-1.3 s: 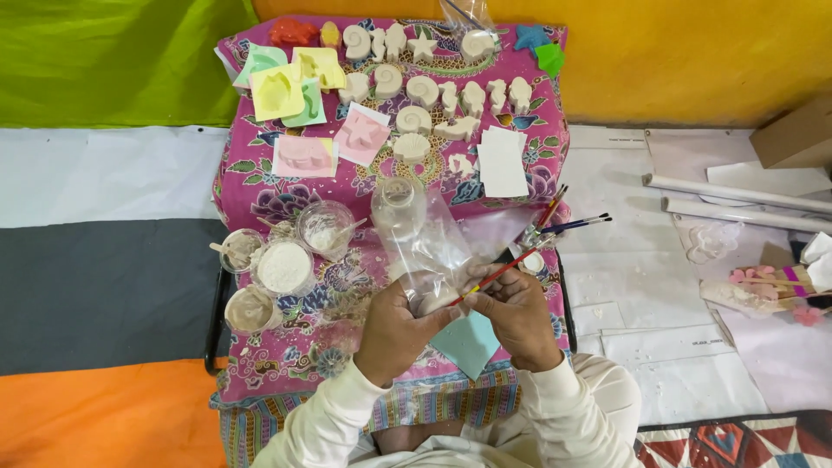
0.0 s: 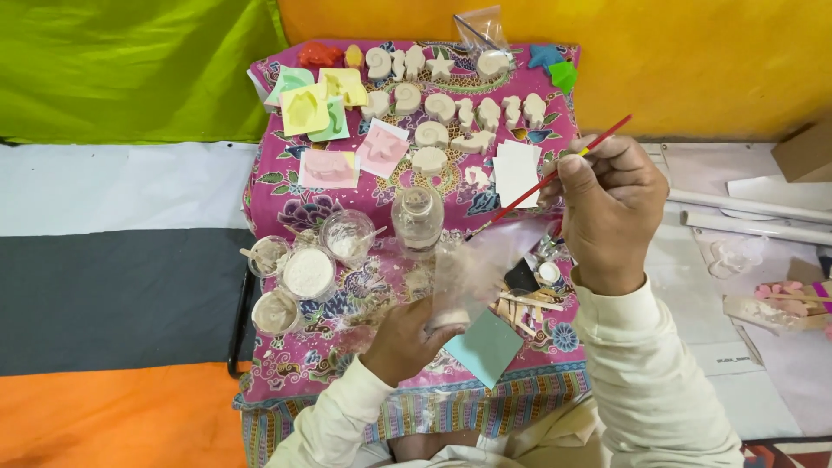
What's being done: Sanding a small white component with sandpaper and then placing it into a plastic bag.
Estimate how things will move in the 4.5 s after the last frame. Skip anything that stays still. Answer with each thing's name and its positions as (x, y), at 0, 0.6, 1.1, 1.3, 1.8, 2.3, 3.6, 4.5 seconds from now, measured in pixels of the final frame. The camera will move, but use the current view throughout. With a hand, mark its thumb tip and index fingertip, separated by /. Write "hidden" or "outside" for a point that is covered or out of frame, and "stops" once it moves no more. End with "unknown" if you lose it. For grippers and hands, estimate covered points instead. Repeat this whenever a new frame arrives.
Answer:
clear plastic zip bag: (468, 277) (458, 280) (451, 268) (448, 265) (448, 273) (458, 260) (470, 261) (489, 243)
red paintbrush: (549, 178) (479, 238) (480, 266) (468, 268) (455, 282) (453, 270) (463, 271) (484, 253)
small white plaster piece: (449, 317) (447, 316) (444, 309) (442, 301) (449, 290) (447, 283) (465, 285) (474, 266)
left hand: (459, 330)/(448, 295) (465, 326)/(448, 287) (459, 314)/(443, 278) (455, 309)/(439, 278) (459, 311)/(451, 283) (460, 303)/(445, 272) (476, 315)/(473, 283) (477, 239)/(467, 232)
right hand: (568, 161)/(578, 151) (479, 225)/(480, 202) (488, 235)/(469, 204) (494, 251)/(485, 179) (481, 253)/(478, 244) (499, 234)/(496, 214) (488, 227)/(483, 187) (521, 214)/(527, 162)

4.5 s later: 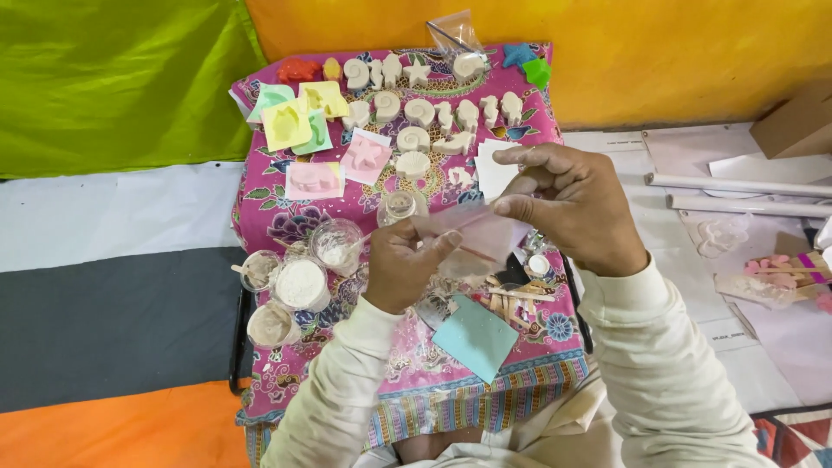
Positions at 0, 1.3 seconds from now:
small white plaster piece: (459, 264) (482, 272)
left hand: (460, 237)/(449, 231) (504, 288)/(500, 265)
right hand: (498, 209)/(500, 157) (544, 183)/(539, 140)

